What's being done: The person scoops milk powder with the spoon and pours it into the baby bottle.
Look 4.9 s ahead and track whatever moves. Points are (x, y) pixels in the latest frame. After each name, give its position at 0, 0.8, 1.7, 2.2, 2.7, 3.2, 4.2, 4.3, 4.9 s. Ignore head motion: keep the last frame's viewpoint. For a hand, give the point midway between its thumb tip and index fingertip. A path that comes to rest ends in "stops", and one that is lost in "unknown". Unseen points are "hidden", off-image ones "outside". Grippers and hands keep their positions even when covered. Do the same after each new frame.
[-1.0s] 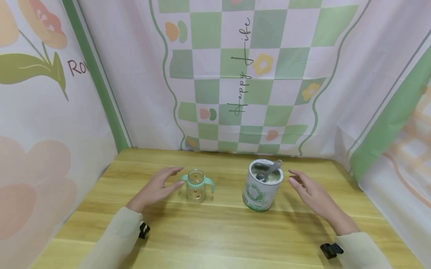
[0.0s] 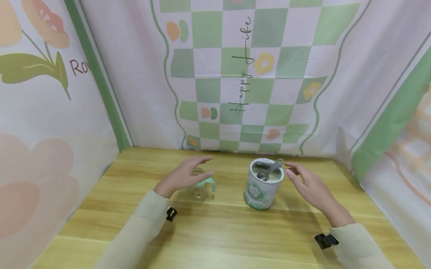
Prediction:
left hand: (222, 165) (251, 166) (264, 171) (270, 171) (274, 172) stops
right hand: (294, 167) (292, 161) (285, 165) (281, 169) (282, 167) (277, 168) (275, 170) (277, 169) (284, 165)

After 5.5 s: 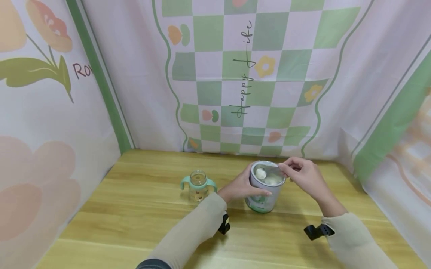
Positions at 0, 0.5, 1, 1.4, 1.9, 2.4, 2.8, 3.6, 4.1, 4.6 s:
metal measuring spoon: (271, 170) (272, 171) (273, 169) (274, 167) (272, 164) (265, 161) (253, 159) (224, 162) (215, 163) (209, 170)
left hand: (276, 177) (276, 177) (276, 176) (274, 175) (268, 170) (258, 166) (244, 164) (219, 170) (212, 179) (211, 180)
right hand: (289, 168) (294, 167) (296, 165) (296, 164) (294, 161) (288, 157) (276, 157) (247, 160) (236, 162) (229, 168)

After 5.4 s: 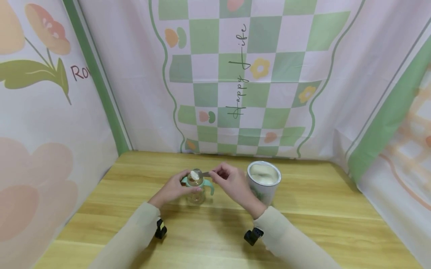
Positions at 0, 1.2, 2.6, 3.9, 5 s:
metal measuring spoon: (203, 174) (203, 180) (205, 168) (236, 158) (267, 161)
left hand: (207, 179) (208, 180) (208, 180) (209, 179) (227, 168)
right hand: (219, 174) (219, 185) (227, 165) (259, 155) (290, 157)

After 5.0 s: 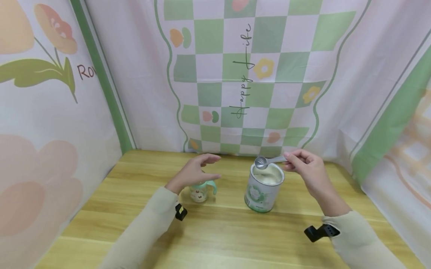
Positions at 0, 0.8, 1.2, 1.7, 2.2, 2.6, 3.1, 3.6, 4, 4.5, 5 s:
metal measuring spoon: (270, 161) (272, 170) (272, 172) (271, 174) (267, 175) (263, 177) (264, 175) (268, 174) (269, 171) stops
left hand: (230, 167) (256, 170) (263, 170) (269, 172) (273, 170) (272, 171) (276, 173) stops
right hand: (294, 157) (290, 165) (287, 168) (283, 170) (278, 174) (274, 177) (276, 173) (284, 168) (287, 166) (288, 165) (292, 164)

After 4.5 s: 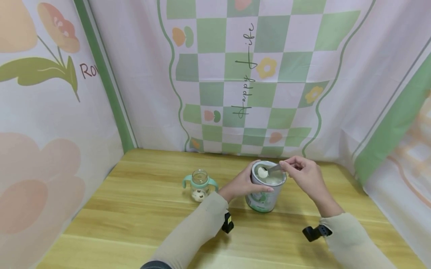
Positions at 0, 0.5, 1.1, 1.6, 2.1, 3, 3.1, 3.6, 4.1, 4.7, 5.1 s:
metal measuring spoon: (271, 170) (272, 169) (273, 168) (274, 167) (273, 164) (263, 159) (261, 158) (246, 157) (229, 160) (215, 163) (210, 165)
left hand: (277, 174) (278, 174) (276, 174) (276, 173) (271, 170) (259, 165) (256, 164) (239, 162) (224, 165) (213, 177) (212, 179)
right hand: (290, 165) (294, 164) (294, 164) (295, 163) (296, 160) (286, 154) (283, 153) (268, 151) (251, 154) (236, 157) (230, 159)

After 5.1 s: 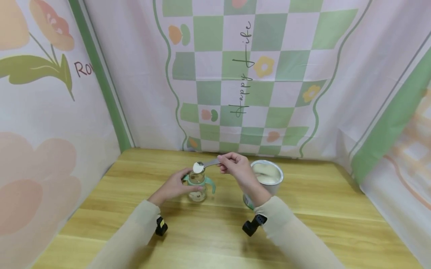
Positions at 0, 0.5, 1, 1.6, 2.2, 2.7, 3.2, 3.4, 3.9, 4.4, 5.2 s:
metal measuring spoon: (207, 164) (205, 168) (205, 170) (203, 174) (204, 178) (204, 180) (204, 179) (204, 178) (205, 176) (206, 173) (213, 166)
right hand: (228, 158) (224, 162) (223, 164) (218, 172) (218, 180) (219, 186) (219, 185) (219, 184) (221, 181) (223, 175) (235, 162)

